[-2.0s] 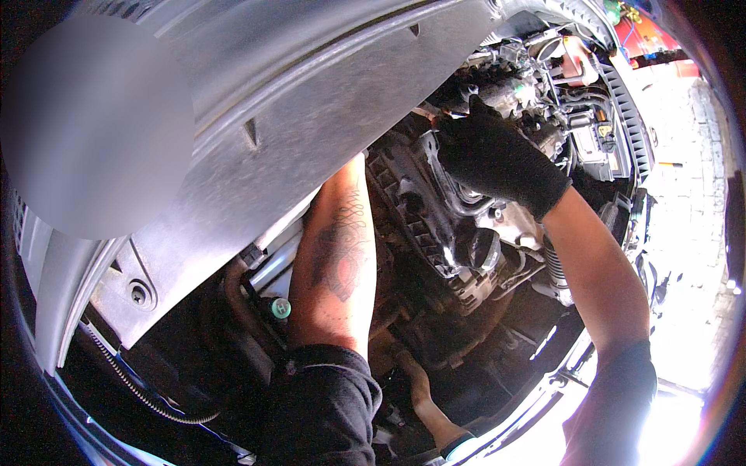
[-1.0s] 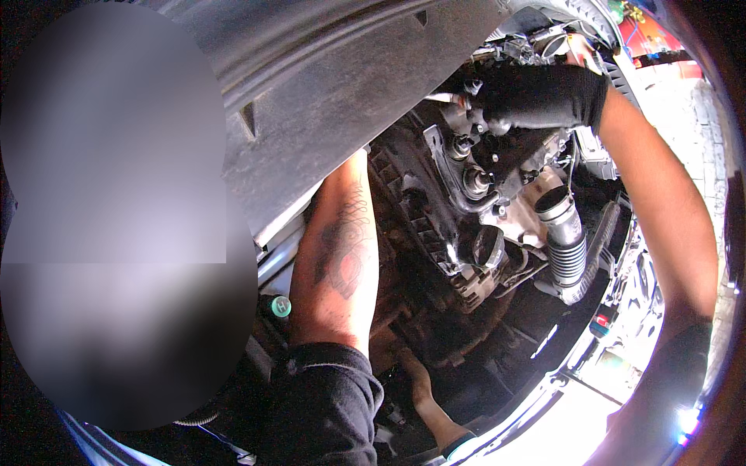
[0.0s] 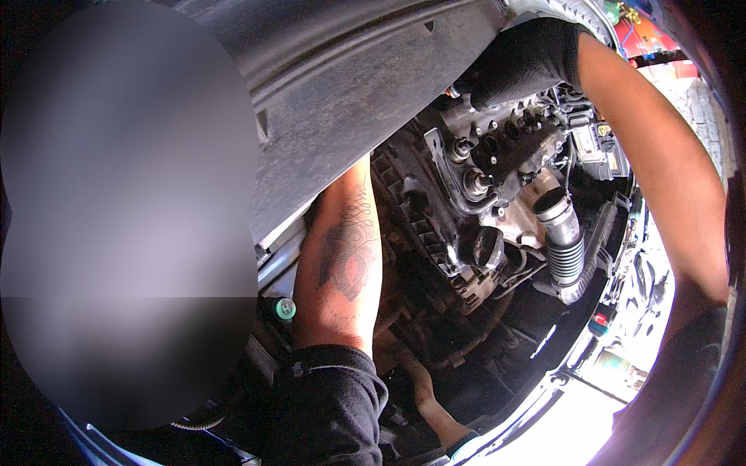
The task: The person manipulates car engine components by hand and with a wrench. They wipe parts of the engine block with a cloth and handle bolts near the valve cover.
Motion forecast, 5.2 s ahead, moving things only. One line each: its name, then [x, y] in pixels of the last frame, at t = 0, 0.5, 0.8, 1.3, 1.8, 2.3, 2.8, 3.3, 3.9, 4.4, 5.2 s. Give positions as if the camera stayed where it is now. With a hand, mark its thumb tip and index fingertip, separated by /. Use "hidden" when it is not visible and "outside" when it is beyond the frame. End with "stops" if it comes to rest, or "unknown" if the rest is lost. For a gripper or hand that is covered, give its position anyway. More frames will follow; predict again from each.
long-nose pliers with orange and black handles: [453, 91] [443, 86] [449, 90] [450, 80] [471, 87] [479, 98] [490, 95] [486, 90] [477, 89] [485, 95] [513, 153]
left hand: [365, 71]/[360, 54] [361, 69]/[358, 54] [351, 62]/[343, 45] [355, 61]/[347, 52] [374, 66]/[366, 64] [375, 52]/[375, 59] [413, 77]/[395, 67] [400, 82]/[382, 61] [404, 85]/[388, 50] [409, 89]/[399, 57] [401, 88]/[392, 59]
right hand: [452, 107]/[407, 71] [496, 101]/[450, 73] [493, 106]/[457, 77] [508, 107]/[467, 78] [527, 115]/[474, 89] [535, 125]/[491, 99] [543, 129]/[516, 110] [534, 113]/[499, 96] [515, 119]/[479, 95] [529, 124]/[485, 98] [574, 163]/[540, 149]

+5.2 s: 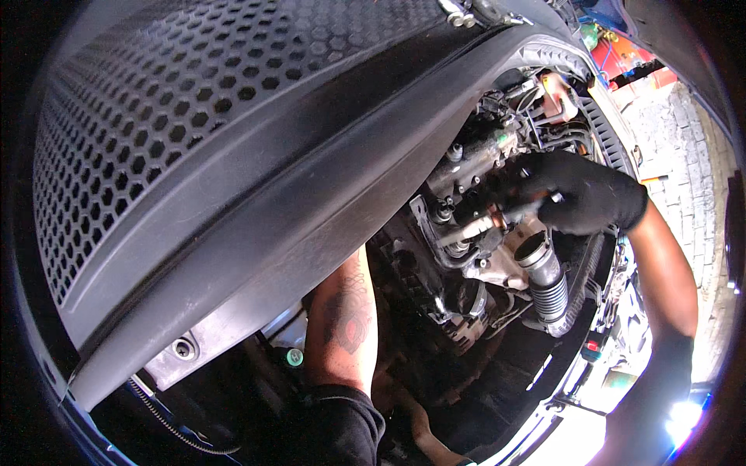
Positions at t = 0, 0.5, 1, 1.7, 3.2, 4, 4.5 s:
long-nose pliers with orange and black handles: [497, 217] [544, 197] [465, 166] hidden hidden [415, 141] [431, 130]
left hand: [399, 154]/[391, 126] [386, 151]/[377, 124] [386, 149]/[379, 124] [465, 162]/[481, 131] [409, 150]/[420, 135] [438, 157]/[443, 128] [358, 126]/[357, 128]
right hand: [551, 221]/[520, 211] [563, 207]/[547, 176] [493, 188]/[466, 169] [490, 164]/[467, 148] [468, 123]/[476, 89] [451, 101]/[459, 96] [444, 95]/[444, 104]

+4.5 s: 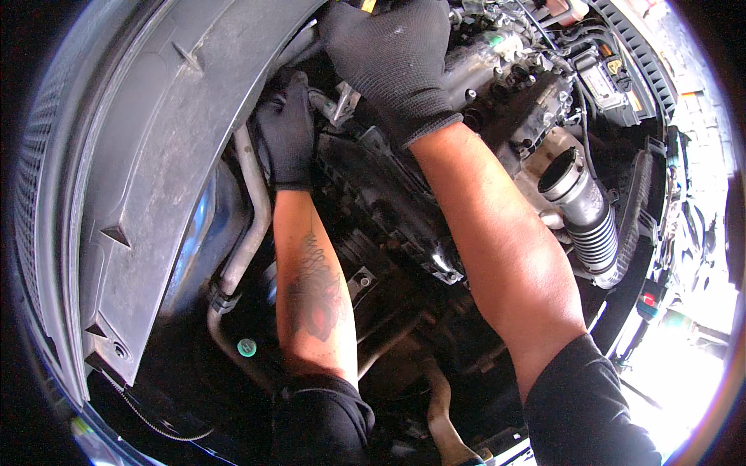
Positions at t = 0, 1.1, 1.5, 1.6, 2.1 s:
long-nose pliers with orange and black handles: [352, 41] [367, 35] [378, 30] [388, 37] [601, 118]
left hand: [296, 72]/[302, 75] [344, 88]/[338, 76] [355, 84]/[346, 80] [357, 88]/[356, 85] [349, 121]/[347, 120]
right hand: outside/[358, 5] [340, 4]/[351, 7] [349, 13]/outside [372, 21]/[382, 5] [645, 76]/[636, 54]

